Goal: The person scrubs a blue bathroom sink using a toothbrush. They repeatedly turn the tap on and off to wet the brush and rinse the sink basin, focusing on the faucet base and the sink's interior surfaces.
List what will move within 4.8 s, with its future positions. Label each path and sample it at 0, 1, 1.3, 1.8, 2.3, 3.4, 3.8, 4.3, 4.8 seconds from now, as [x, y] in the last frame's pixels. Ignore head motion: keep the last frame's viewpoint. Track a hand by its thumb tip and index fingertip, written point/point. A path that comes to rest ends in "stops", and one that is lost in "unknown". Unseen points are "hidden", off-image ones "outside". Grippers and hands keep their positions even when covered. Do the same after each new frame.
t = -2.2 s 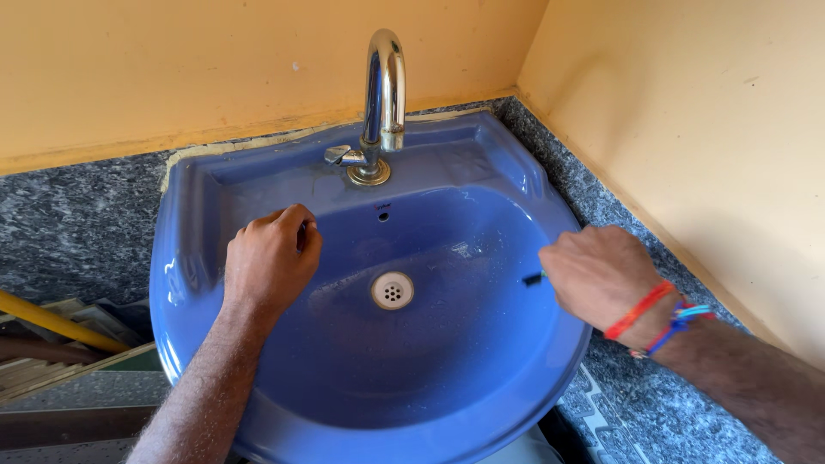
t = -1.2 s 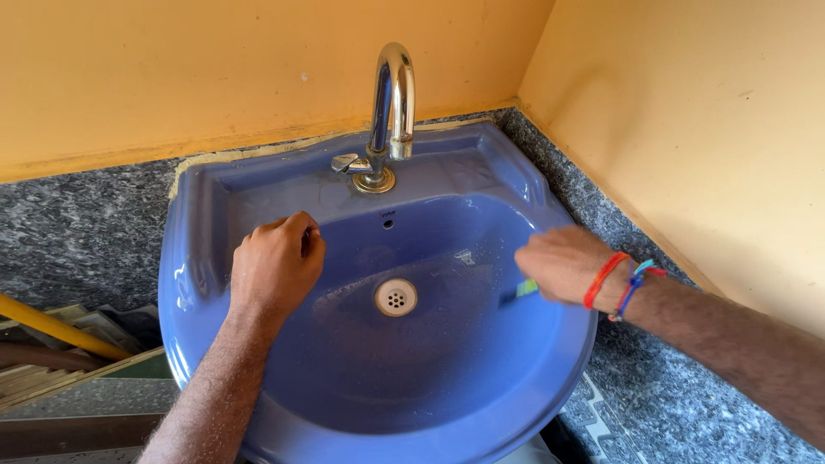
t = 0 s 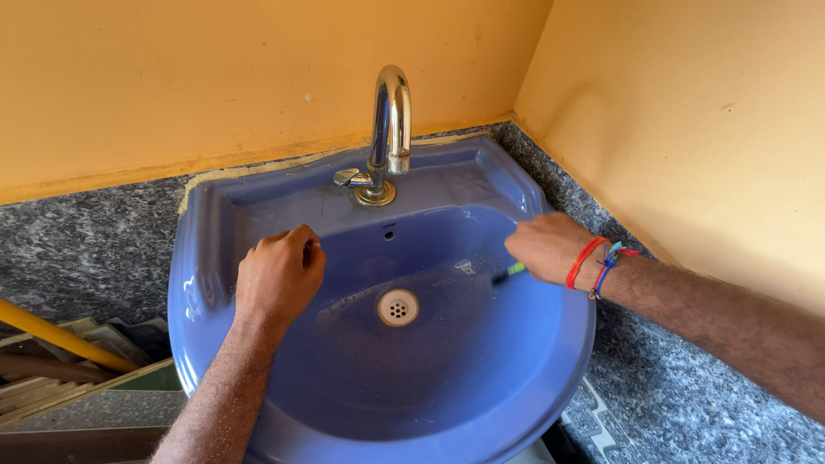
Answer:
green and black toothbrush: [517, 268] [506, 257] [519, 315] [517, 313] [511, 319] [520, 250] [545, 292] [555, 298] [563, 293]
right hand: [538, 258]/[538, 258] [529, 254]/[529, 254] [540, 307]/[525, 305] [536, 305]/[525, 302] [533, 311]/[520, 309] [538, 248]/[534, 247] [563, 282]/[554, 278] [579, 285]/[567, 285] [590, 284]/[587, 282]

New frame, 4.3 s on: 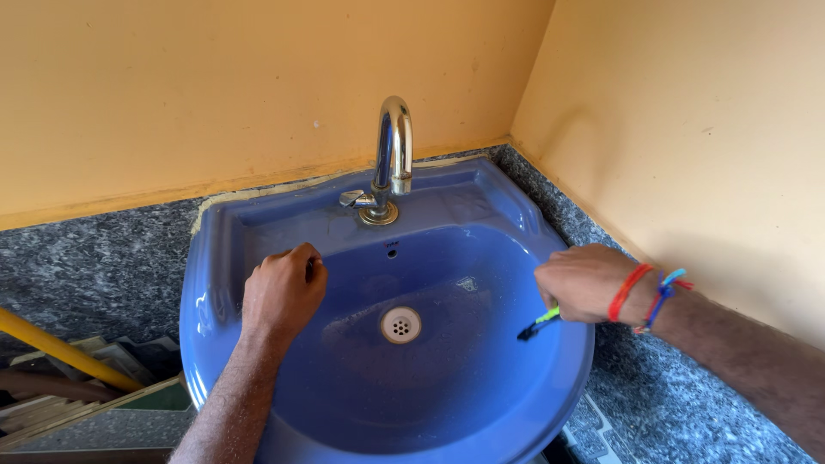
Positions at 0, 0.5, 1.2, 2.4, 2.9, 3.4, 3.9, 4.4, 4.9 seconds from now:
green and black toothbrush: [550, 314] [558, 309] [537, 357] [521, 312] [508, 300] [503, 298] [493, 291] stops
right hand: [573, 301]/[562, 301] [583, 300]/[580, 298] [565, 349]/[559, 345] [542, 314]/[544, 313] [531, 304]/[533, 302] [524, 304]/[526, 304] [525, 300]/[525, 295] [519, 298]/[519, 293] [513, 295]/[513, 292]

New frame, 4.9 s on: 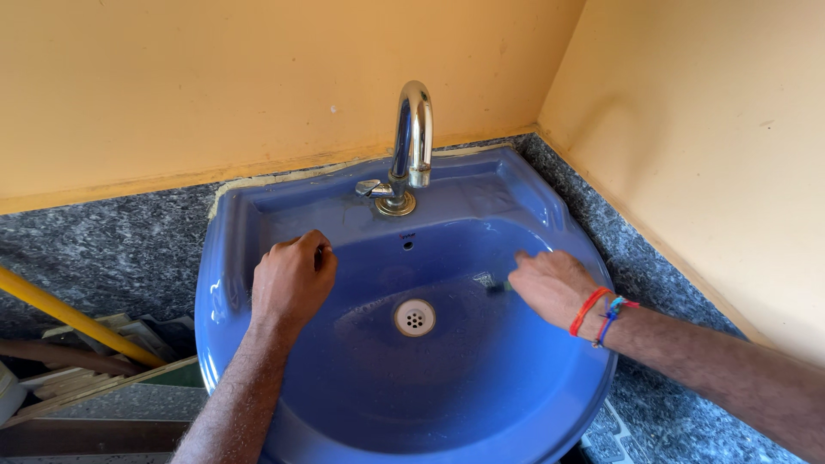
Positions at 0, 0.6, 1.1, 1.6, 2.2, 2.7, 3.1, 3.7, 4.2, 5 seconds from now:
green and black toothbrush: [508, 286] [514, 325] [511, 328] [503, 338] [508, 272] [471, 267] [449, 241] [455, 230] [456, 230] [462, 231]
left hand: [326, 251]/[321, 252] [325, 251]/[321, 250] [323, 251]/[319, 250] [324, 250]/[320, 250] [322, 249]/[319, 248] [327, 244]/[322, 245] [364, 197]/[349, 177] [370, 181]/[355, 187] [371, 176]/[353, 189] [369, 172]/[355, 198]
right hand: [535, 290]/[535, 287] [535, 322]/[525, 318] [528, 327]/[520, 320] [518, 340]/[506, 331] [530, 276]/[528, 275] [483, 262]/[474, 263] [462, 244]/[455, 239] [467, 235]/[458, 227] [467, 233]/[459, 225] [474, 233]/[466, 226]

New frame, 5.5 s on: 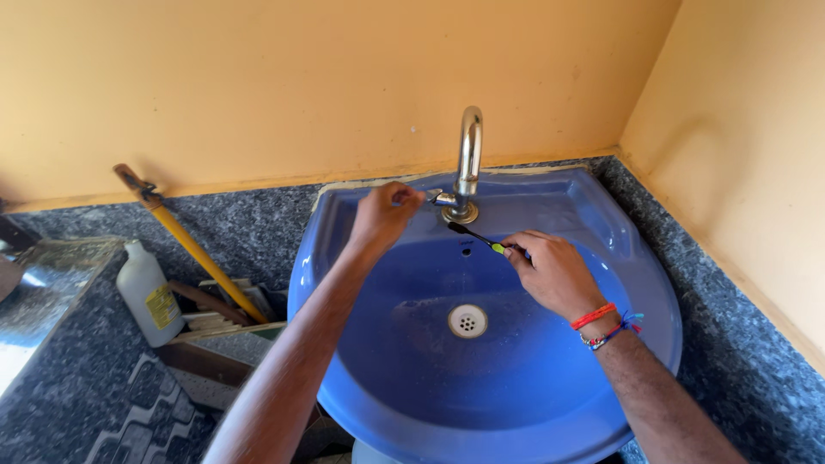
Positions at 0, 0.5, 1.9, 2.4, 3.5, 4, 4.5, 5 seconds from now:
green and black toothbrush: [498, 247] [419, 264] [410, 253] [422, 277] [454, 260] [446, 245] [439, 281] [407, 268]
left hand: [422, 197]/[412, 199] [306, 293]/[310, 284] [320, 302]/[327, 297] stops
right hand: [507, 250]/[504, 244] [443, 265]/[429, 259] [434, 249]/[424, 254] [426, 257]/[430, 267] [462, 246]/[461, 251] [463, 239]/[462, 245] [445, 261]/[445, 268] [426, 266]/[430, 270]

